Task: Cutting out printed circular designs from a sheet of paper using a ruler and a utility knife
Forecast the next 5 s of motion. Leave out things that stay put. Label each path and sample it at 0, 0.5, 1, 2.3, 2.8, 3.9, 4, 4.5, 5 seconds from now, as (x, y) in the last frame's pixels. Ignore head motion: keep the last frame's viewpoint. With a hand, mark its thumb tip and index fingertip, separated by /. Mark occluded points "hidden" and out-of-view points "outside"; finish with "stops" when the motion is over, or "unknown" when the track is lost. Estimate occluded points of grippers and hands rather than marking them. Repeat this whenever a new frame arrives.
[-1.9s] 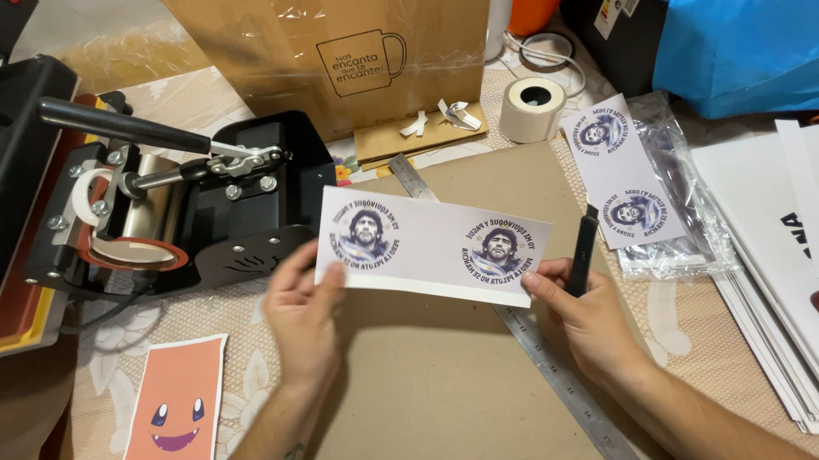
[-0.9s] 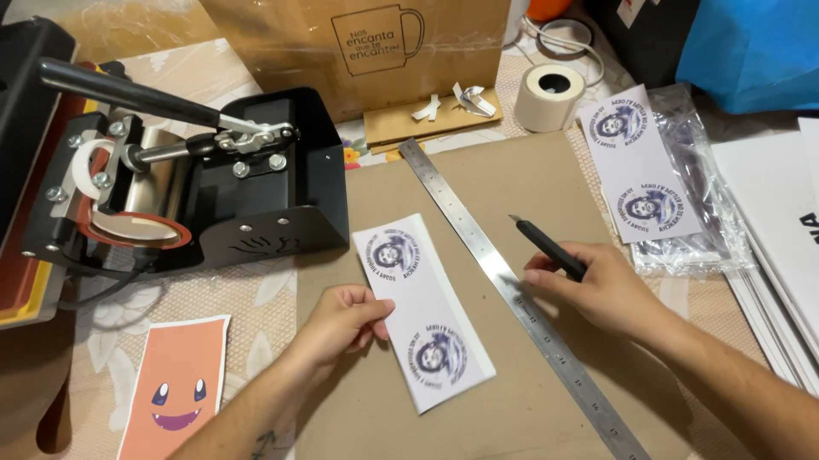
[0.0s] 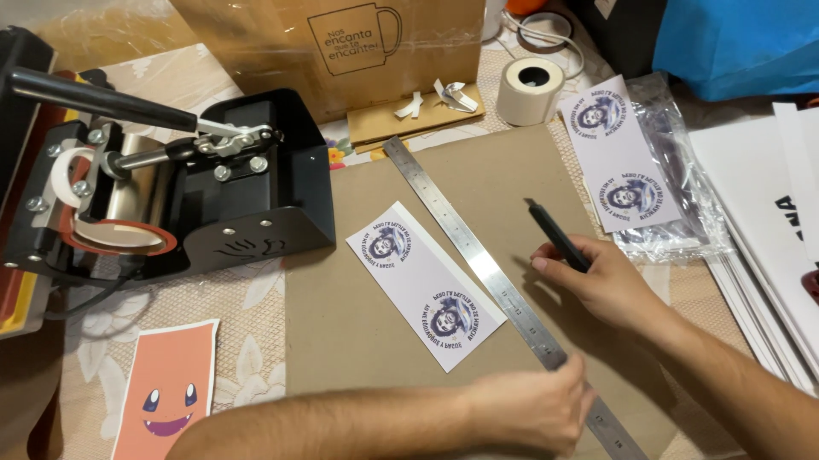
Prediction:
long steel ruler: (518, 310) (538, 312) (537, 306) (497, 324) (497, 322) (496, 328) (492, 328) stops
black and red utility knife: (558, 236) (561, 256) (547, 250) (503, 307) (505, 311) (405, 158) (393, 145) (386, 146) (381, 150)
left hand: (573, 412)/(572, 388) (581, 377)/(592, 358) (566, 375)/(597, 357) (467, 292)/(408, 219) (469, 297)/(409, 212) stops
right hand: (537, 265)/(535, 265) (546, 284)/(538, 281) (528, 279)/(518, 271) (497, 318)/(485, 309) (508, 324)/(488, 301) (404, 173)/(397, 168) (395, 161)/(385, 158) (396, 166)/(377, 159) (392, 167)/(375, 164)

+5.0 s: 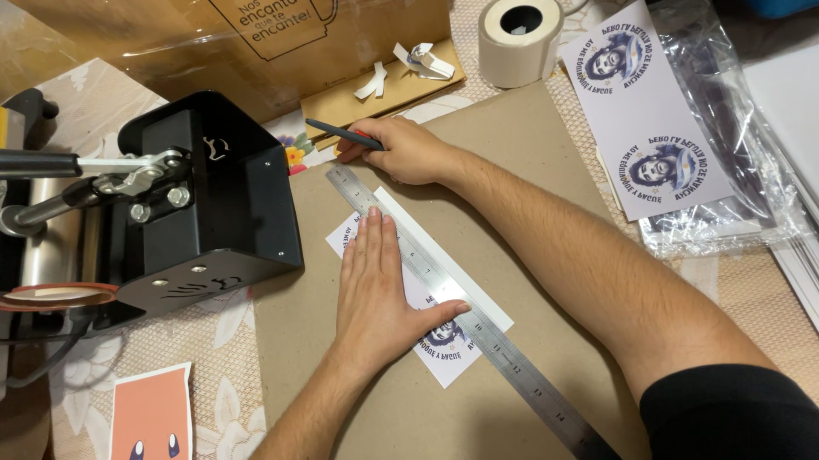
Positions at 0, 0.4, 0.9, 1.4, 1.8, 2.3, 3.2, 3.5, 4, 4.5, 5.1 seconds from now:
black and red utility knife: (348, 135) (347, 137) (347, 137) (345, 147) (468, 282) (511, 389) stops
right hand: (364, 154)/(344, 153) (365, 154)/(343, 152) (362, 161)/(337, 158) (359, 168)/(343, 158) (486, 322)/(494, 299) (542, 399)/(546, 387) (544, 404)/(543, 390) stops

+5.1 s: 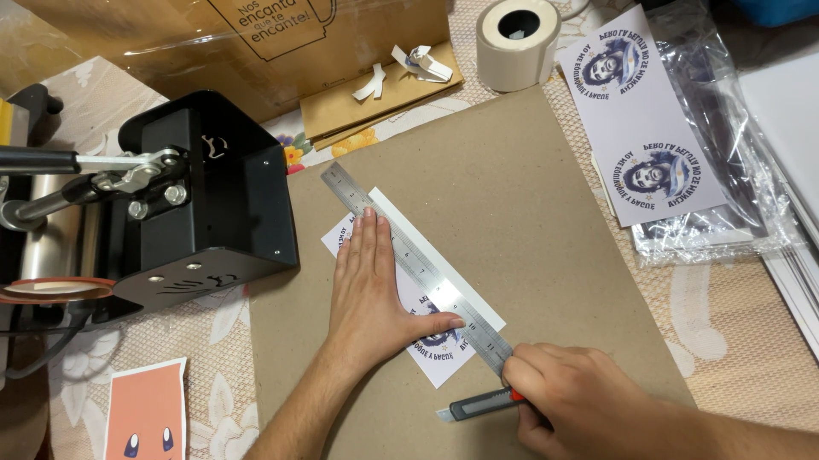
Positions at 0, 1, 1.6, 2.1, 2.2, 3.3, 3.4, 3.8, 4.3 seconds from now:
black and red utility knife: (495, 400) (528, 282) (401, 207) (378, 214) (379, 215) (393, 241) (397, 247) (423, 278) (471, 310)
right hand: (533, 408)/(529, 393) (536, 314)/(516, 291) (414, 204)/(406, 188) (397, 217)/(389, 202) (396, 217)/(390, 204) (408, 241)/(412, 243) (414, 250)/(420, 250) (447, 287)/(458, 289) (498, 336)/(488, 308)

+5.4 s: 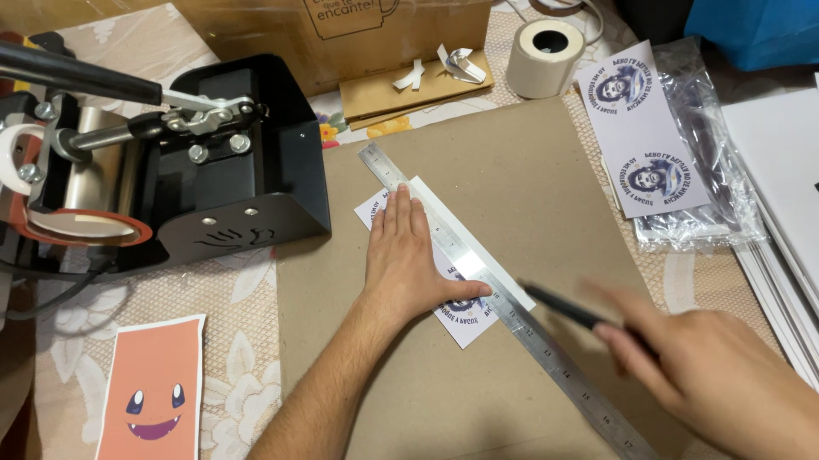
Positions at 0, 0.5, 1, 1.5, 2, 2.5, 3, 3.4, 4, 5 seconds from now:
lavender sheet with two circular portraits: (443, 263) (443, 263) (443, 263) (443, 263) (443, 263) (443, 263) (443, 263) (423, 262) (412, 282) (423, 271)
long steel ruler: (516, 314) (516, 314) (516, 314) (516, 314) (516, 314) (516, 314) (520, 304) (536, 291) (573, 268) (532, 245)
black and red utility knife: (582, 316) (528, 209) (500, 216) outside (701, 156) (530, 159) stops
narrow white paper strip: (473, 243) (473, 243) (472, 246) (739, 150) outside stops
left hand: (488, 295)/(411, 196) (492, 297)/(414, 204) (492, 295)/(415, 206) (486, 295)/(411, 197) (485, 291)/(410, 196) (485, 291)/(413, 201) (476, 289)/(411, 189) (391, 282)/(400, 266) (386, 275)/(417, 245) (387, 283)/(392, 275)
right hand: (605, 337)/(583, 297) (513, 251)/(526, 248) (495, 260)/(511, 247) (769, 200)/(815, 177) (683, 196)/(709, 167) (484, 301)/(475, 254) (543, 365)/(515, 320) (545, 319)/(530, 263) (499, 339)/(509, 279) (474, 280)/(480, 244)

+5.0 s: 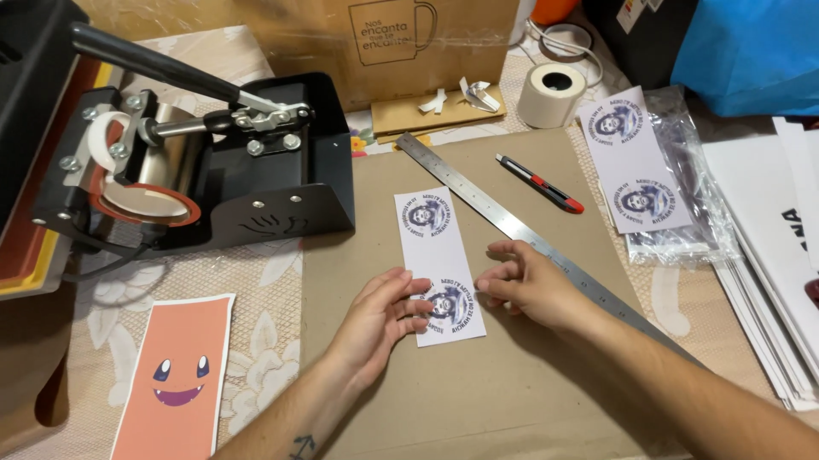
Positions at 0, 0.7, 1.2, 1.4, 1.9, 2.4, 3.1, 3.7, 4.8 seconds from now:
lavender sheet with two circular portraits: (439, 266) (442, 273) (483, 273) (475, 265) stops
small piece of white tape: hidden outside outside outside outside outside outside (447, 225) (419, 259)
left hand: (405, 275)/(408, 272) (412, 280)/(416, 273) (392, 276)/(399, 259) (403, 239)/(464, 240) (301, 258)/(425, 206) outside outside (451, 260)/(417, 202) (411, 258)/(410, 227)
right hand: (481, 283)/(487, 254) (459, 269)/(464, 276) (502, 262)/(516, 269) (479, 270)/(507, 216) (453, 366)/(443, 327) outside outside (445, 217)/(443, 211) (485, 242)/(484, 235)

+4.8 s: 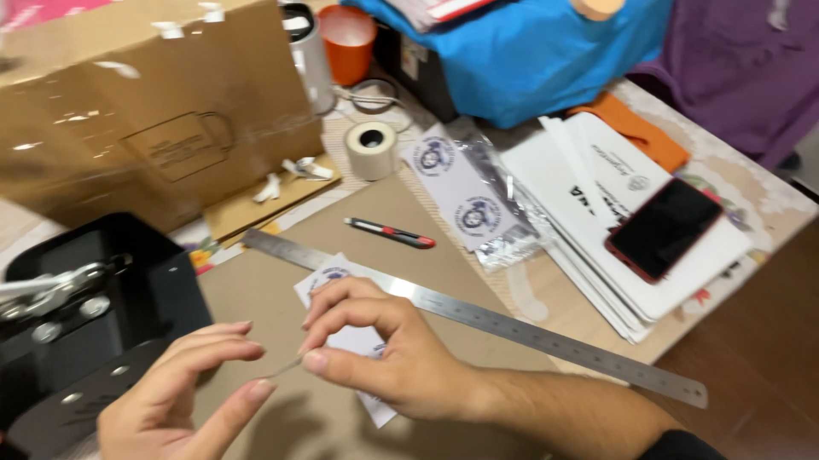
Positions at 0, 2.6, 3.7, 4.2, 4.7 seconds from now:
long steel ruler: (450, 308) hidden (419, 300) (447, 304) (478, 319)
small piece of white tape: (287, 368) outside outside outside (281, 400)
left hand: (266, 384)/(252, 355) outside outside outside (284, 421)/(316, 414)
right hand: (309, 361)/(308, 351) (257, 409)/(212, 401) (440, 346)/(420, 305) (460, 352)/(448, 295) (528, 230)/(532, 190)

